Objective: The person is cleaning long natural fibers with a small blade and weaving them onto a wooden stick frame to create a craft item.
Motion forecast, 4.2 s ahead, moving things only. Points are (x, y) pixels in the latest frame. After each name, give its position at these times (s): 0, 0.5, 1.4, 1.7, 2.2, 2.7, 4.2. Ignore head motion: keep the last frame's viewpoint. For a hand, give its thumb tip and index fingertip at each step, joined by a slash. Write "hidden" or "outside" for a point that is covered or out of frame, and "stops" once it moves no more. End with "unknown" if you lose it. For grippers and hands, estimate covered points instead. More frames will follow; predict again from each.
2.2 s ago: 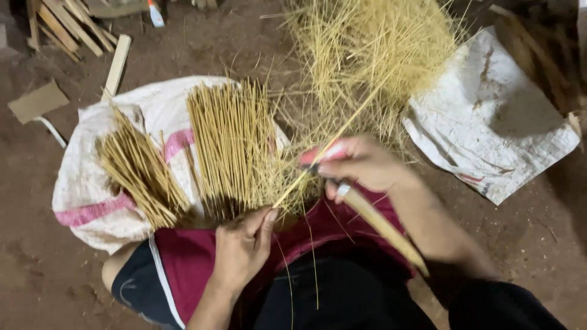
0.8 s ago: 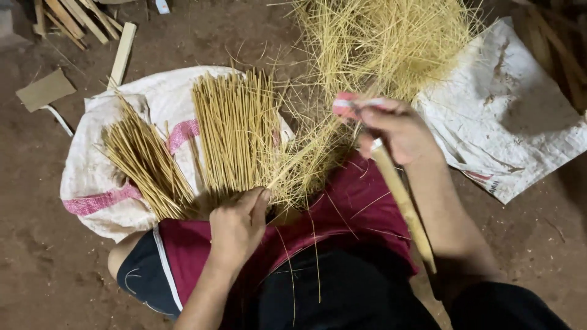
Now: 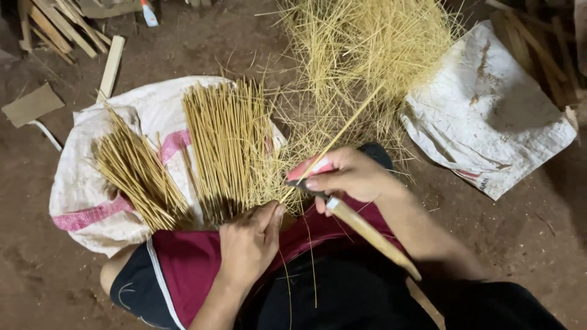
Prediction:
knife with long wooden handle: (358, 225) (390, 199) (357, 200) (285, 198) (270, 200) (276, 198) (329, 184)
thin bamboo stick: (328, 147) (308, 155) (192, 169) (132, 183) hidden hidden hidden
left hand: (276, 208)/(277, 204) (256, 209)/(254, 206) (212, 198)/(220, 197) (162, 195)/(163, 197) (163, 195)/(136, 197) (173, 187)/(164, 179) (253, 152)/(256, 149)
right hand: (312, 188)/(295, 176) (343, 128)/(331, 110) (317, 139)/(311, 137) (217, 169)/(222, 167) (202, 179)/(206, 181) (213, 174)/(215, 174) (282, 126)/(276, 112)

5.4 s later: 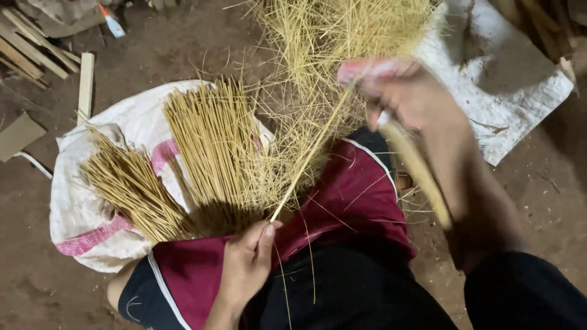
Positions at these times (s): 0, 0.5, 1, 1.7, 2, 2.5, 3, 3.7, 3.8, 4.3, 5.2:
knife with long wooden handle: (415, 163) (389, 185) (378, 226) (379, 210) (423, 151) (376, 200) (381, 206) (399, 188) (417, 161) (403, 178) (438, 145)
thin bamboo stick: (315, 150) (325, 132) (332, 142) (324, 149) (290, 160) (280, 176) (329, 138) (323, 147) (317, 152) (323, 146) (294, 167)
left hand: (271, 229)/(281, 225) (288, 211)/(297, 208) (296, 213)/(310, 218) (278, 224)/(281, 214) (257, 234)/(265, 228) (316, 192)/(319, 179) (283, 200)/(284, 194) (274, 220)/(279, 216) (263, 227)/(269, 226) (273, 223)/(277, 215) (257, 243)/(265, 234)
right hand: (363, 82)/(343, 69) (340, 131)/(320, 120) (320, 197)/(300, 189) (326, 171)/(307, 161) (392, 58)/(380, 43) (328, 134)/(318, 130) (327, 163)/(311, 151) (348, 126)/(330, 119) (377, 78)/(363, 74) (353, 115)/(337, 109) (422, 37)/(413, 32)

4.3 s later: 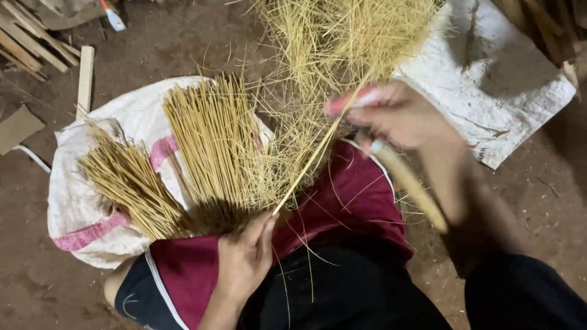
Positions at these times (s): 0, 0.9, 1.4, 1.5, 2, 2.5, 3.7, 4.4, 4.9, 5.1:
knife with long wooden handle: (402, 176) (437, 143) (358, 208) (367, 197) (356, 216) (378, 193) (271, 201) (256, 195) (295, 186) (304, 190)
thin bamboo stick: (322, 144) (292, 164) (233, 181) (264, 176) (336, 119) (332, 124) (127, 200) hidden hidden hidden
left hand: (271, 221)/(275, 212) (255, 240)/(263, 231) (267, 160)/(271, 152) (297, 163)/(311, 163) (284, 198)/(288, 189) (277, 205)/(280, 197) (148, 223)/(154, 225) (170, 190)/(174, 191) (223, 170)/(221, 168) (215, 164)/(215, 165)
right hand: (351, 113)/(336, 106) (422, 33)/(413, 28) (310, 146)/(294, 143) (326, 130)/(312, 125) (304, 184)/(283, 174) (330, 151)/(309, 140) (198, 172)/(204, 177) (185, 171)/(193, 176) (240, 149)/(241, 153) (252, 146)/(251, 150)

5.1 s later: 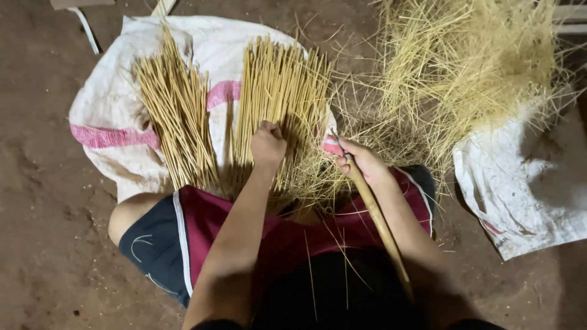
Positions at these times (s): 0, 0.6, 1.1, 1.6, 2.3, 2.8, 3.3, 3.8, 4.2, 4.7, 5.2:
knife with long wooden handle: (372, 207) (495, 264) outside (581, 291) outside outside outside outside (575, 281) outside (534, 302)
thin bamboo stick: (276, 103) (444, 174) (448, 204) (477, 211) (441, 182) (486, 197) (473, 208) (463, 208) (480, 189) (482, 204) (422, 229)
left hand: (277, 133)/(275, 133) (367, 217)/(367, 209) (364, 249)/(364, 241) (386, 256)/(391, 255) (372, 239)/(377, 228) (382, 253)/(384, 251) (391, 259)/(399, 258) (389, 265)/(396, 255) (383, 257)/(397, 255) (373, 266)/(385, 267) (498, 219)/(510, 222)
right hand: (340, 139)/(333, 141) (484, 180)/(482, 152) outside outside outside outside (574, 219)/(564, 191) (565, 267)/(555, 240) outside/(578, 157) outside (527, 202)/(519, 187)

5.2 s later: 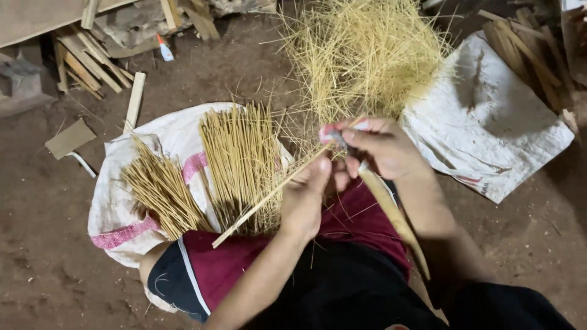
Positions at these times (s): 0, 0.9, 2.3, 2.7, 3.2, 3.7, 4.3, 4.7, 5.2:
knife with long wooden handle: (385, 200) (448, 160) (425, 177) (378, 212) (375, 220) (456, 140) (389, 194) (373, 219) (397, 198)
thin bamboo stick: (289, 181) (326, 148) (336, 152) (337, 152) (337, 155) (295, 138) (295, 182) (355, 130) (342, 143)
left hand: (330, 153)/(343, 152) (281, 205)/(282, 201) (290, 208)/(291, 203) (304, 201)/(311, 207) (303, 208)/(309, 217) (267, 204)/(275, 207) (333, 187)/(344, 199) (300, 190)/(302, 188) (293, 197)/(291, 192)
right hand: (345, 135)/(335, 128) (436, 62)/(421, 55) (388, 98)/(373, 90) (334, 178)/(316, 170) (329, 189)/(310, 180) (462, 46)/(455, 31) (356, 127)/(343, 124) (326, 183)/(308, 171) (355, 146)/(341, 139)

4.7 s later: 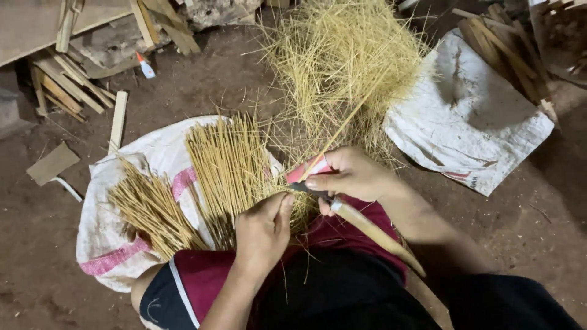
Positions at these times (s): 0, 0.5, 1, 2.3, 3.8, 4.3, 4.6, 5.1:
knife with long wooden handle: (361, 223) (382, 200) (374, 198) (383, 195) (284, 203) (254, 219) (274, 196) (313, 200)
thin bamboo stick: (338, 134) (327, 148) (323, 149) (308, 157) (169, 208) hidden hidden hidden
left hand: (288, 199)/(290, 196) (281, 206)/(279, 200) (277, 220)/(287, 223) (256, 214)/(259, 208) (187, 224)/(188, 229) (184, 241)/(182, 246) (209, 200)/(211, 205) (245, 191)/(239, 190)
right hand: (312, 190)/(294, 178) (338, 150)/(324, 145) (331, 157)/(312, 147) (337, 132)/(320, 117) (223, 173)/(229, 178) (190, 213)/(196, 217) (217, 175)/(222, 180) (260, 164)/(263, 169)

